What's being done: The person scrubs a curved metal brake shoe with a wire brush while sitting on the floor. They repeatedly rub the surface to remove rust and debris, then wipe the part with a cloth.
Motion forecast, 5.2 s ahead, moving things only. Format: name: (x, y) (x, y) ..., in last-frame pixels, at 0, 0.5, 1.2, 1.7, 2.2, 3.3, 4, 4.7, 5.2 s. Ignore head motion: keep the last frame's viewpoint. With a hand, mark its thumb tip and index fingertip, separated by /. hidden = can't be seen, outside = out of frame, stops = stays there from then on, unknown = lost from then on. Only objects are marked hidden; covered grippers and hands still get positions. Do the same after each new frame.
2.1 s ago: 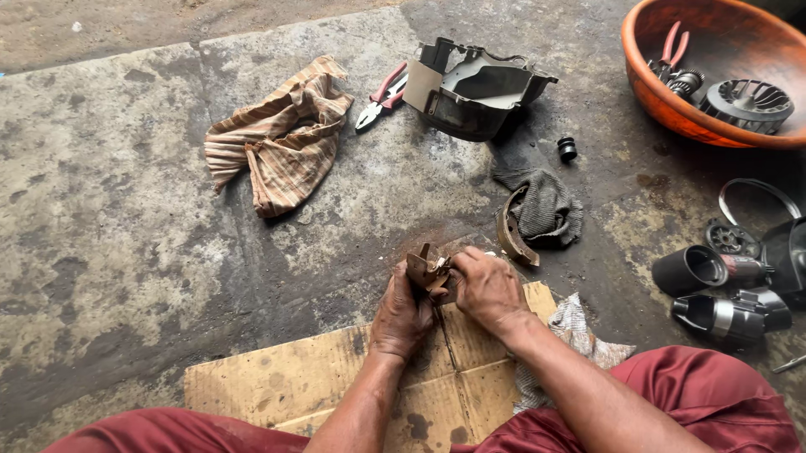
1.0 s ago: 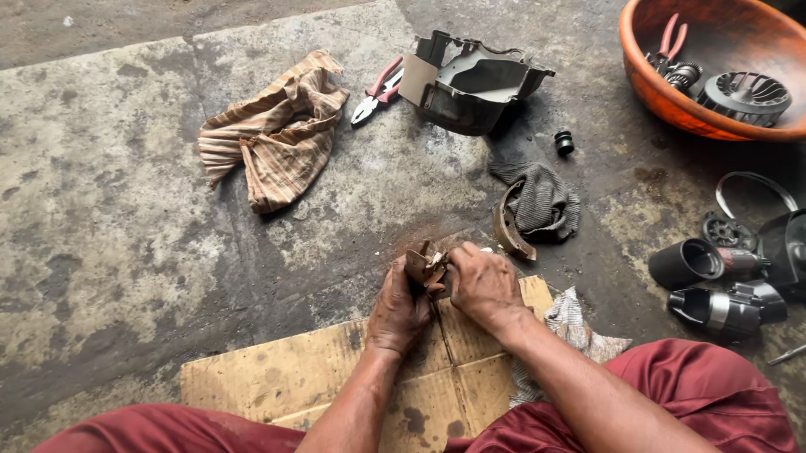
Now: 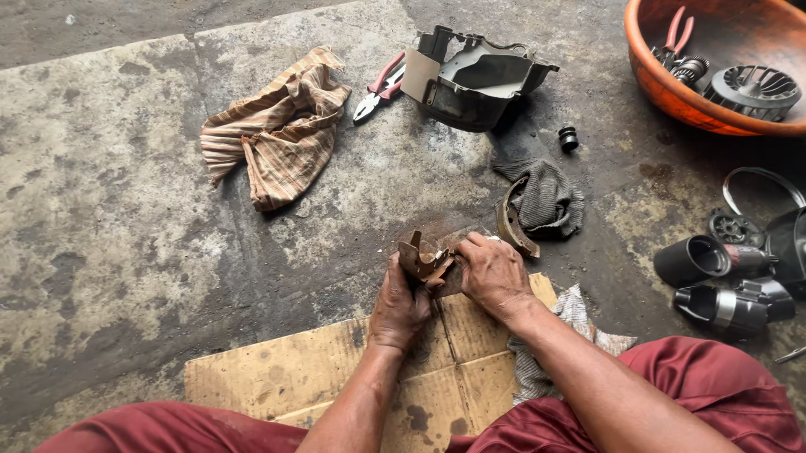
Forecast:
rusty curved brake shoe: (419, 262) (419, 266) (416, 263) (419, 263) (418, 262) (423, 270) (420, 275) (384, 200) (419, 241)
light grey ribbed cloth: (567, 333) (567, 333) (567, 333) (567, 333) (567, 333) (567, 333) (567, 333) (508, 297) (497, 294)
flat metal scraper blade: (451, 252) (444, 254) (451, 251) (455, 253) (450, 250) (451, 260) (482, 263) (509, 273) (509, 273)
left hand: (438, 280)/(409, 251) (429, 281)/(412, 252) (432, 278)/(411, 252) (428, 277)/(403, 245) (430, 279)/(409, 249) (434, 283)/(406, 250) (423, 282)/(417, 252) (406, 223)/(395, 203) (407, 255)/(427, 255)
right hand: (464, 255)/(461, 253) (447, 258)/(445, 263) (457, 254)/(449, 249) (465, 246)/(462, 254) (461, 256)/(450, 251) (457, 258)/(450, 251) (481, 268)/(478, 244) (518, 263)/(524, 258) (431, 320)/(424, 283)

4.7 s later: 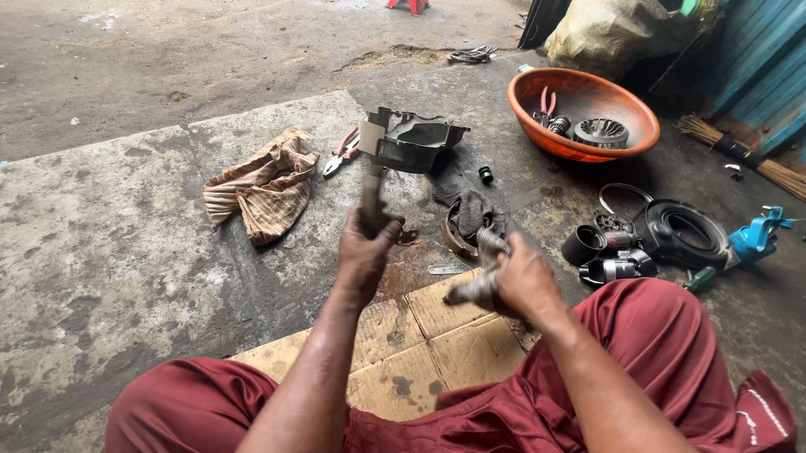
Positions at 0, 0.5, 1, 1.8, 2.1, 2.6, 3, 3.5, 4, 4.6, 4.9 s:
rusty curved brake shoe: (373, 204) (408, 241) (410, 247) (420, 261) (424, 266) (429, 253) (414, 253) (395, 255) (405, 243) (395, 243) (397, 240)
light grey ribbed cloth: (485, 277) (438, 265) (453, 251) (437, 241) (526, 235) (465, 262) (466, 240) (468, 281) (425, 288) (423, 291) (498, 260)
left hand: (394, 224)/(384, 206) (396, 254)/(416, 254) (389, 243)/(418, 232) (382, 240)/(400, 215) (394, 242)/(423, 221) (419, 230)/(438, 216) (431, 240)/(449, 223) (368, 221)/(390, 205) (391, 234)/(420, 225) (374, 225)/(403, 221) (368, 205)/(402, 204)
right hand: (503, 259)/(509, 255) (422, 314)/(413, 279) (461, 264)/(451, 217) (421, 305)/(405, 255) (569, 237)/(544, 225) (460, 288)/(470, 241) (427, 280)/(452, 231) (480, 299)/(470, 278) (437, 324)/(428, 304) (440, 327)/(431, 311) (491, 276)/(470, 258)

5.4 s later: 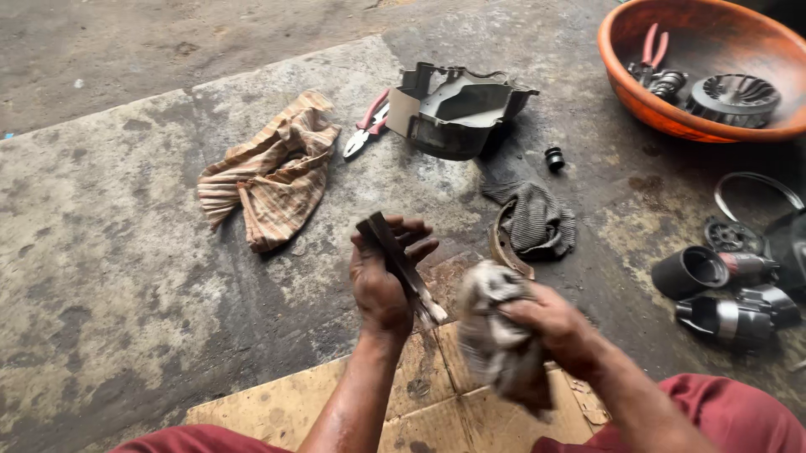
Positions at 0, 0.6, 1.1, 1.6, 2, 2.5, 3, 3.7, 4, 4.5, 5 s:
rusty curved brake shoe: (401, 264) (415, 261) hidden hidden hidden (443, 317) (378, 271) (473, 291) (467, 285) (456, 276) (426, 272)
light grey ribbed cloth: (497, 330) (469, 304) (450, 289) (442, 300) (508, 287) (535, 302) (434, 407) (488, 397) stops
left hand: (355, 237)/(398, 225) (391, 254)/(410, 247) (425, 265)/(449, 269) (418, 266)/(432, 257) (499, 329)/(504, 332) (436, 303)/(450, 304) (359, 247)/(373, 245) (451, 282)/(450, 280) (447, 275)/(455, 262) (440, 273)/(443, 261) (411, 268)/(429, 251)
right hand: (492, 318)/(474, 303) (449, 346)/(469, 280) (452, 318)/(443, 274) (438, 329)/(460, 263) (503, 241)/(482, 268) (571, 287)/(556, 306) (463, 412)/(457, 381) (487, 301)/(471, 306) (489, 296)/(462, 300) (472, 289)/(453, 312) (508, 283)/(521, 291)

